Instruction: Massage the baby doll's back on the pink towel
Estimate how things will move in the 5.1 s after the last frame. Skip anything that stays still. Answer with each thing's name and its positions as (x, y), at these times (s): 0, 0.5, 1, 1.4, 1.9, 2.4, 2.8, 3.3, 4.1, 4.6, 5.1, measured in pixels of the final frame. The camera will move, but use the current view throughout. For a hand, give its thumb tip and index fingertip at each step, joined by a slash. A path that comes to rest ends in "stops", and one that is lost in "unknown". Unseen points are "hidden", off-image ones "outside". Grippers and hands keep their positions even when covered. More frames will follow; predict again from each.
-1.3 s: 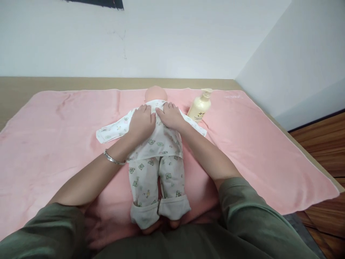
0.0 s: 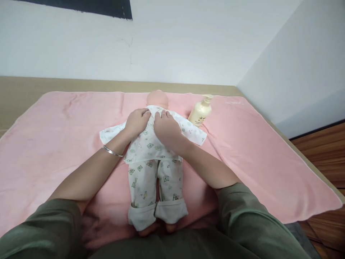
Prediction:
baby doll in white patterned pajamas: (156, 154) (155, 154) (157, 154) (156, 153) (156, 153) (156, 153) (157, 153) (156, 154) (156, 154) (158, 150) (159, 147)
left hand: (150, 112)/(152, 119) (150, 115)/(153, 115) (154, 118)/(155, 109) (150, 115)/(153, 111) (150, 115)/(153, 115) (150, 114)/(153, 113) (149, 114)/(153, 114) (150, 115)/(153, 111) (153, 112)/(151, 117) (151, 109)/(153, 121) (152, 112)/(155, 121)
right hand: (159, 121)/(157, 116) (157, 120)/(161, 109) (160, 114)/(164, 106) (157, 117)/(160, 107) (158, 114)/(163, 106) (157, 114)/(162, 106) (157, 114)/(162, 105) (158, 117)/(163, 109) (157, 113)/(164, 114) (160, 110)/(162, 118) (163, 112)/(164, 118)

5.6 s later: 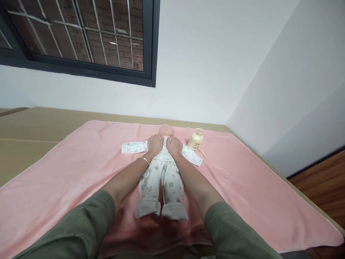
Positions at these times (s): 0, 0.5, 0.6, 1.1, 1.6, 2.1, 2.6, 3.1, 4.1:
baby doll in white patterned pajamas: (163, 163) (163, 166) (163, 166) (163, 172) stops
left hand: (162, 137)/(161, 139) (161, 137)/(160, 138) (162, 137)/(161, 138) (163, 142)/(162, 139) (166, 143)/(167, 140) (163, 140)/(161, 139) (162, 138)/(159, 144) (162, 138)/(160, 143) (165, 140)/(163, 138)

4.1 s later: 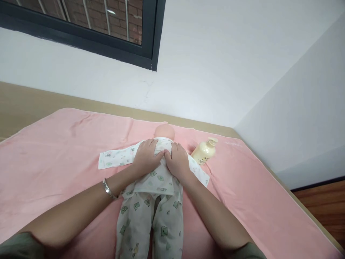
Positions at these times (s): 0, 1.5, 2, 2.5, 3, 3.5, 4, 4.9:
baby doll in white patterned pajamas: (156, 187) (156, 190) (156, 188) (155, 186) (148, 198) (151, 197) stops
left hand: (162, 148)/(159, 143) (160, 152)/(157, 140) (160, 150)/(154, 137) (159, 141)/(156, 143) (157, 125)/(147, 117) unknown

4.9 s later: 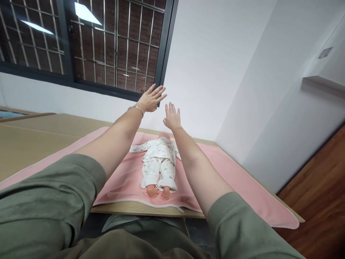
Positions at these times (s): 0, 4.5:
left hand: (157, 107)/(167, 94) (161, 147)/(157, 152)

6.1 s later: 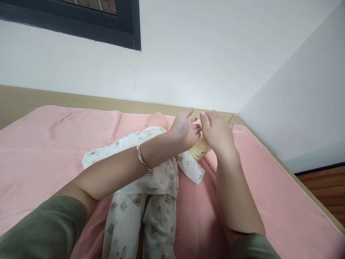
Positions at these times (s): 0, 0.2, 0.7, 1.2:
left hand: (194, 108)/(201, 116) (196, 113)/(212, 116) (185, 119)/(200, 122) (180, 118)/(194, 123)
right hand: (203, 111)/(198, 119) (192, 117)/(192, 126) (190, 119)/(191, 129) (196, 117)/(197, 114)

